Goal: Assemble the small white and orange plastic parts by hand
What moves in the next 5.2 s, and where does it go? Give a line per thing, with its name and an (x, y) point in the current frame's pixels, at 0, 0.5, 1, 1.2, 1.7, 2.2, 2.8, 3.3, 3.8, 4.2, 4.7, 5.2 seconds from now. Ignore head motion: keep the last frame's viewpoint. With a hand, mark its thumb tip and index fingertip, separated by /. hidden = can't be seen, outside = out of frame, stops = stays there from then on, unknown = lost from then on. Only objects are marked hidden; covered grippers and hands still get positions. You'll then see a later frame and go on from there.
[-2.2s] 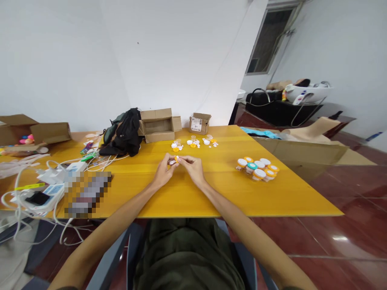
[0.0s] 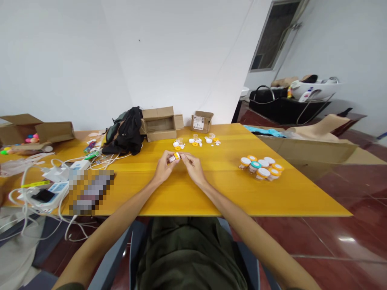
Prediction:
small orange and white plastic toy: (175, 157) (174, 156) (177, 158) (177, 160) (178, 159) (177, 159) (177, 158) (178, 159) (181, 161) (179, 160) (204, 160) (223, 161)
left hand: (181, 160)/(175, 157) (180, 158)/(175, 156) (182, 161)/(178, 158) (182, 162)/(180, 160) (181, 162)/(179, 159) (181, 161)/(179, 159) (181, 160)/(179, 158) (179, 163)/(181, 160) (178, 164)/(183, 164) (181, 163)/(181, 159) (181, 167)/(180, 160) (180, 159)/(177, 149)
right hand: (180, 155)/(175, 159) (182, 156)/(174, 160) (179, 156)/(176, 156) (179, 157)/(177, 161) (180, 155)/(179, 166) (179, 157)/(176, 158) (179, 157)/(176, 155) (179, 157)/(177, 160) (181, 155)/(182, 165) (180, 153)/(181, 166) (200, 161)/(200, 159) (227, 158)/(228, 155)

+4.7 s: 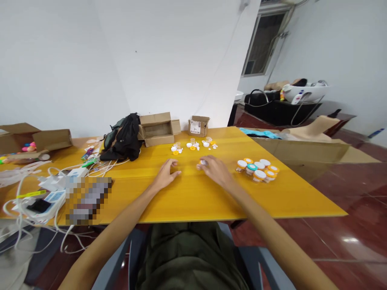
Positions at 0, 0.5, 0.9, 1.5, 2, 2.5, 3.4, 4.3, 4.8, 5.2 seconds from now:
small orange and white plastic toy: (201, 164) (220, 164) (235, 165) stops
round orange plastic base: (175, 153) (175, 153) hidden hidden hidden hidden (170, 170) (170, 169) stops
left hand: (179, 172)/(178, 165) (178, 164)/(175, 154) (184, 152)/(182, 144) (180, 156)/(183, 157) (180, 165)/(185, 166) (180, 170)/(184, 166) (170, 164)/(173, 164) (167, 165)/(169, 166) (168, 162)/(168, 165) (170, 170)/(167, 169)
right hand: (198, 165)/(198, 163) (224, 161)/(225, 159) (201, 163)/(202, 162) (200, 167)/(201, 170) (194, 168)/(190, 167) (185, 166)/(180, 166) (191, 162)/(188, 166) (179, 173)/(172, 170) (182, 171)/(175, 169) (193, 166)/(183, 164)

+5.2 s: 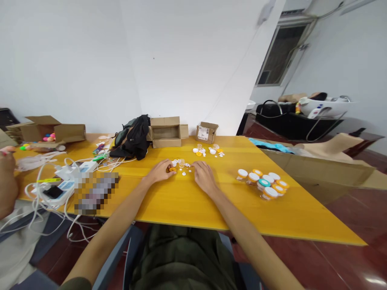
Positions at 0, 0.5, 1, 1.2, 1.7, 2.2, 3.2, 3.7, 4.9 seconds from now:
round orange plastic base: (173, 170) (180, 169) (183, 174) stops
left hand: (175, 172)/(172, 171) (181, 173)/(181, 168) (185, 179)/(185, 175) (186, 179)/(185, 175) (183, 174)/(184, 172) (178, 170)/(183, 171) (182, 175)/(184, 172) (185, 178)/(186, 175) (180, 173)/(182, 174)
right hand: (198, 171)/(188, 168) (197, 171)/(188, 170) (195, 171)/(188, 170) (196, 171)/(188, 170) (195, 171)/(188, 170) (191, 171)/(186, 172) (189, 171)/(187, 174) (186, 174)/(184, 178) (189, 171)/(186, 174)

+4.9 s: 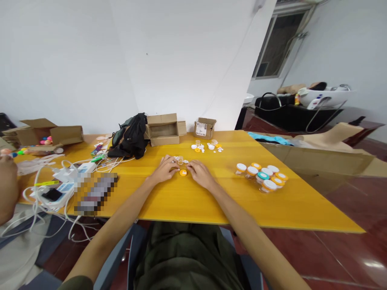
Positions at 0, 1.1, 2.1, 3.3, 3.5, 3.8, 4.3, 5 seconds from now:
left hand: (179, 170)/(181, 172) (181, 171)/(182, 174) (182, 172)/(183, 174) (173, 164)/(177, 163) (173, 165)/(176, 162) (173, 165)/(174, 165) (181, 173)/(184, 168) (183, 177)/(183, 175)
right hand: (188, 168)/(185, 171) (181, 174)/(180, 174) (181, 176)/(181, 175) (191, 166)/(186, 166) (189, 168)/(184, 167) (189, 168)/(184, 169) (190, 169)/(184, 171) (187, 169)/(182, 171)

